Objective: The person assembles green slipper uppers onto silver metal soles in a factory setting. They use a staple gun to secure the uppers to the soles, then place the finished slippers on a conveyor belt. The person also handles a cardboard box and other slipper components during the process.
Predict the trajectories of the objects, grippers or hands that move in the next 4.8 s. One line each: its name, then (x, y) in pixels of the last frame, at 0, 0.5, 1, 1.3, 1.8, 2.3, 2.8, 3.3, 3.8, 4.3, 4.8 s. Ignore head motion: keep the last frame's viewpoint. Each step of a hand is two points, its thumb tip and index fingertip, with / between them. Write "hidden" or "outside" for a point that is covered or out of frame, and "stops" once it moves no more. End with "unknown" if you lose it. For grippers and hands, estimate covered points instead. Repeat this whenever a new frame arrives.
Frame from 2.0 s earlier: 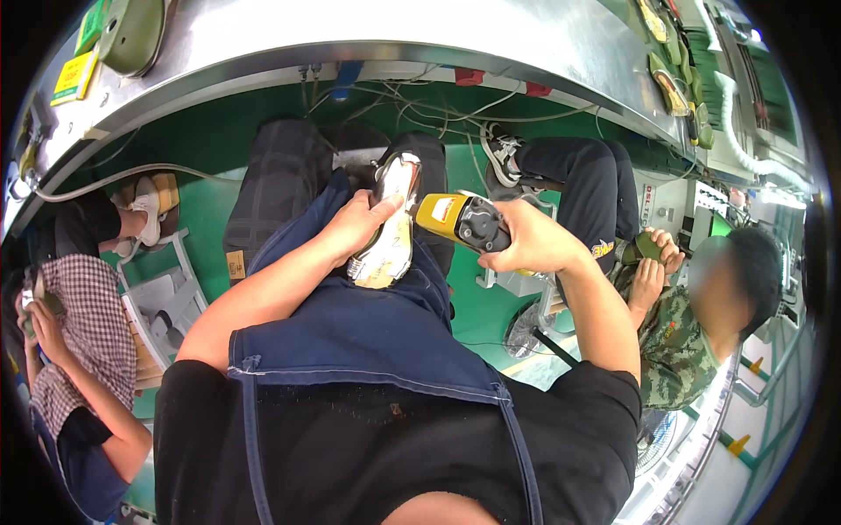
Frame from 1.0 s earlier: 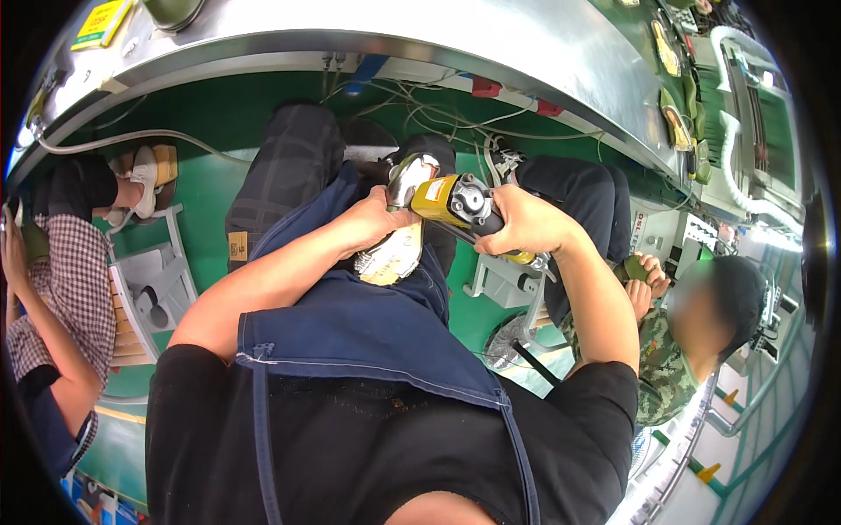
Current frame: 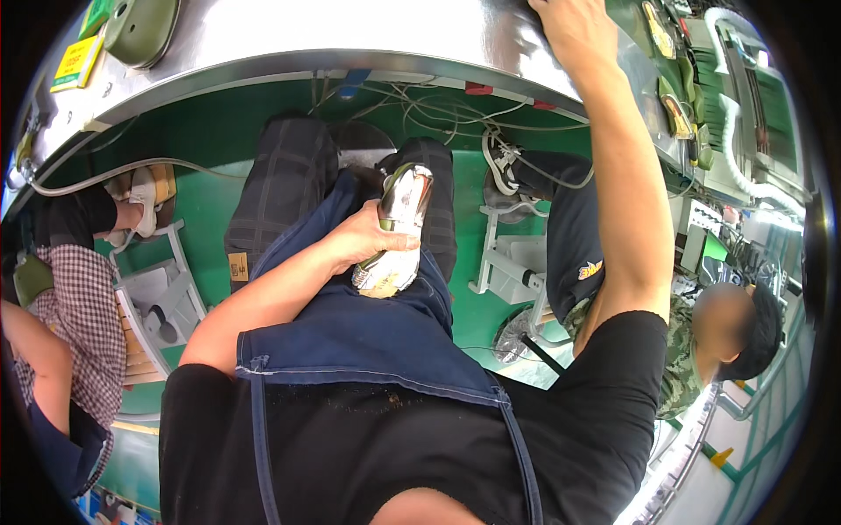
yellow and black staple gun: (583, 49) (573, 31) stops
slipper on green shoe last: (396, 230) (395, 238) (392, 228) (406, 252) (406, 269) (405, 246) (415, 248) (397, 244) (369, 249) (373, 252) (375, 237)
left hand: (417, 242)/(408, 218) (420, 246)/(414, 225) (404, 250)/(398, 149) (407, 248)/(417, 155) (404, 262)/(430, 179) (407, 268)/(423, 178) (406, 259)/(419, 184) (402, 291)/(392, 201) (380, 295)/(380, 188) (387, 282)/(388, 194) (393, 252)/(394, 186)
right hand: (532, 6)/outside (487, 39)/(508, 10) (441, 299)/(459, 277) (420, 330)/(448, 326) (415, 335)/(439, 338) (411, 350)/(455, 305) (422, 297)/(452, 202) (386, 289)/(407, 198) (387, 281)/(392, 251) (379, 284)/(392, 274) (384, 256)/(397, 251)

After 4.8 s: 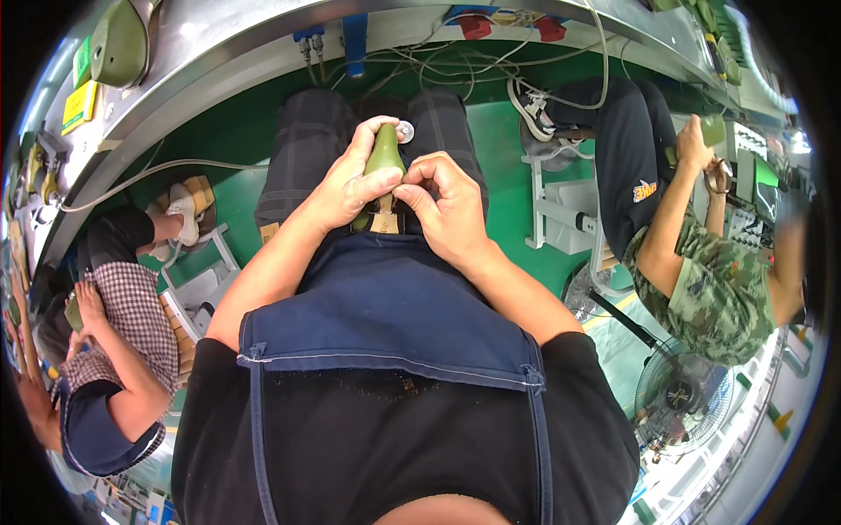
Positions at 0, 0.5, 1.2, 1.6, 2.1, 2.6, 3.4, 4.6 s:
slipper on green shoe last: (382, 171) (373, 160) (339, 167) outside hidden hidden hidden hidden
left hand: (397, 176)/(396, 121) (385, 160)/(372, 104) (380, 181)/(367, 66) (177, 43)/(134, 4) unknown
right hand: (397, 190)/(410, 182) (384, 182)/(404, 150) (380, 231)/(399, 62) (226, 8)/outside outside outside outside outside

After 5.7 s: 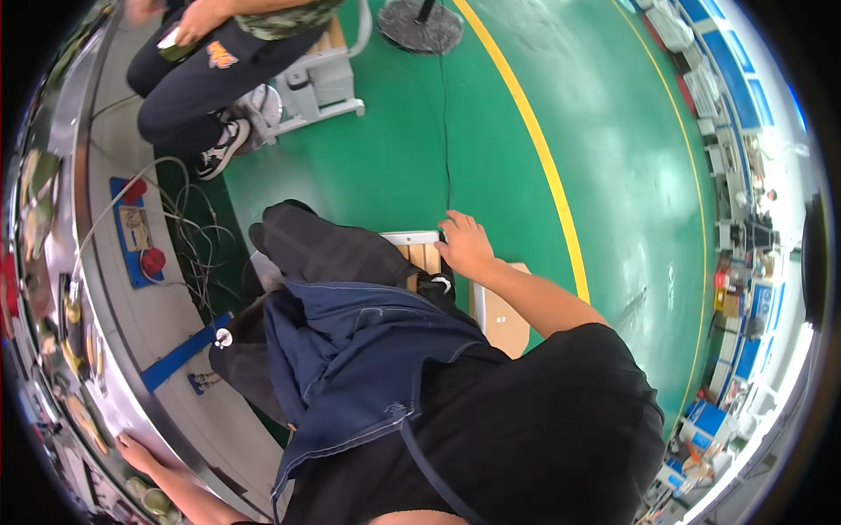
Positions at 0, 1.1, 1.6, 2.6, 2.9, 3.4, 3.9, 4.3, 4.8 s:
left hand: (119, 429)/(118, 430) (159, 414)/(155, 426) (177, 343)/(152, 345) (214, 366)/(193, 365) (221, 365)/(200, 365) (225, 341)/(208, 335) (227, 325)/(212, 326) (226, 321)/(220, 321) (227, 316)/(222, 316)
right hand: (437, 238)/(440, 219) (441, 263)/(453, 242) (440, 263)/(450, 243) (441, 264)/(452, 243) (443, 262)/(454, 242) (441, 262)/(451, 244) (452, 256)/(460, 241) (464, 253)/(470, 240) (474, 245)/(477, 233)

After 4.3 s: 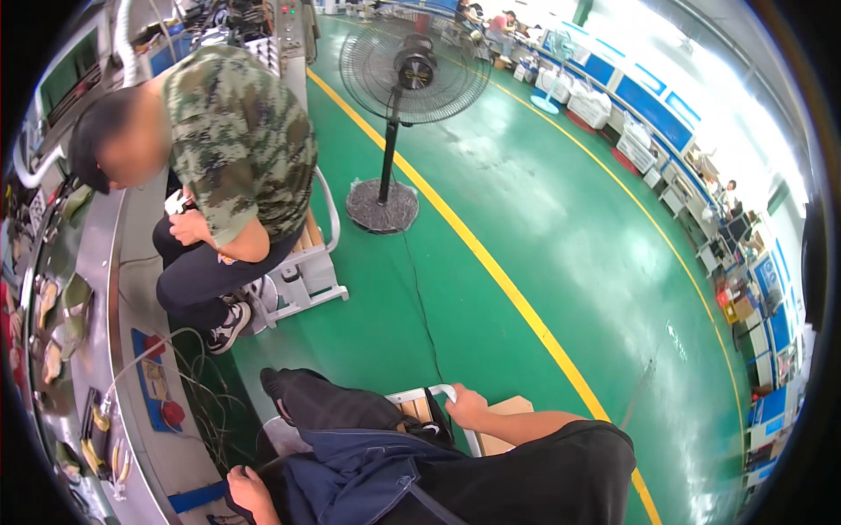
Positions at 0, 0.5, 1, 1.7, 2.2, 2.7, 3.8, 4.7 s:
brown cardboard box: (507, 420) (507, 420) (507, 420) (507, 420) (507, 420) (510, 426) (511, 438) (511, 425)
left hand: (246, 471)/(240, 470) (247, 465)/(243, 465) (250, 463)/(244, 464) (247, 460)/(242, 460) (330, 414)/(317, 394) (471, 430)/(462, 429) (468, 425)/(464, 421) (477, 430)/(467, 426)
right hand: (449, 400)/(453, 389) (457, 393)/(459, 382) (459, 390)/(460, 377) (455, 393)/(455, 381) (470, 390)/(475, 388) (477, 423)/(476, 416) (496, 430)/(490, 431) (483, 412)/(491, 410)

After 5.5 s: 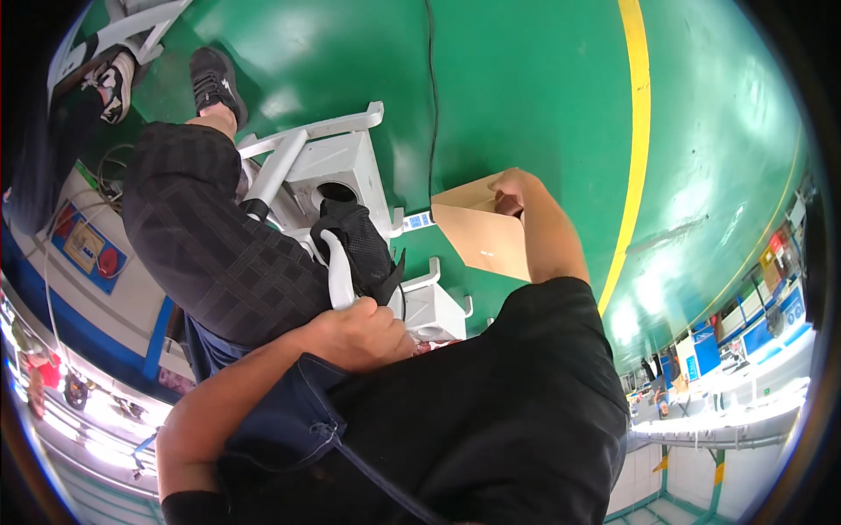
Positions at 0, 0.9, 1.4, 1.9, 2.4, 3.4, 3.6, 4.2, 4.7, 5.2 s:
brown cardboard box: (489, 228) (493, 230) (494, 221) (536, 161) (515, 12) (135, 431) (140, 442) (133, 340) (135, 356) (147, 446)
left hand: (398, 340)/(384, 340) (386, 336)/(382, 338) (391, 340)/(389, 338) (404, 339)/(391, 336) (379, 317)/(366, 283) (155, 342)/(130, 307) (164, 360)/(138, 329) (193, 373)/(168, 348) (199, 383)/(175, 359) (201, 374)/(180, 354)
right hand: (492, 189)/(495, 192) (479, 219)/(485, 220) (469, 184)/(471, 185) (486, 169)/(494, 169) (504, 115)/(509, 112) (278, 346)/(303, 273) (283, 349)/(312, 244) (329, 110)/(365, 115) (245, 108)/(234, 73) unknown

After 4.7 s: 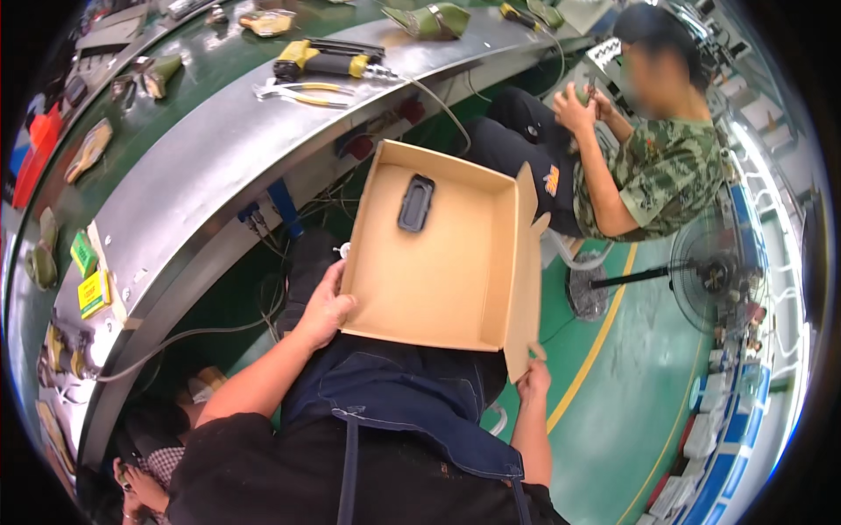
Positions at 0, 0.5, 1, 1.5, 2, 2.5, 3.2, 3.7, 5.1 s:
brown cardboard box: (434, 249) (438, 234) (396, 241) (412, 263) (433, 228) (232, 336) (265, 455) (232, 385) hidden
left hand: (354, 301)/(355, 260) (344, 298)/(339, 258) (357, 289)/(356, 264) (363, 298)/(377, 284) (383, 289)/(343, 249) (264, 444)/(245, 407) (280, 521)/(283, 500) (238, 431)/(246, 420) (226, 345)/(229, 339)
right hand: (530, 357)/(532, 347) (624, 349)/(632, 334) (495, 322)/(508, 283) (499, 312)/(486, 299) (525, 288)/(511, 267) (355, 337)/(320, 255) (179, 167)/(173, 137) (190, 165)/(184, 147) (192, 174)/(180, 154)

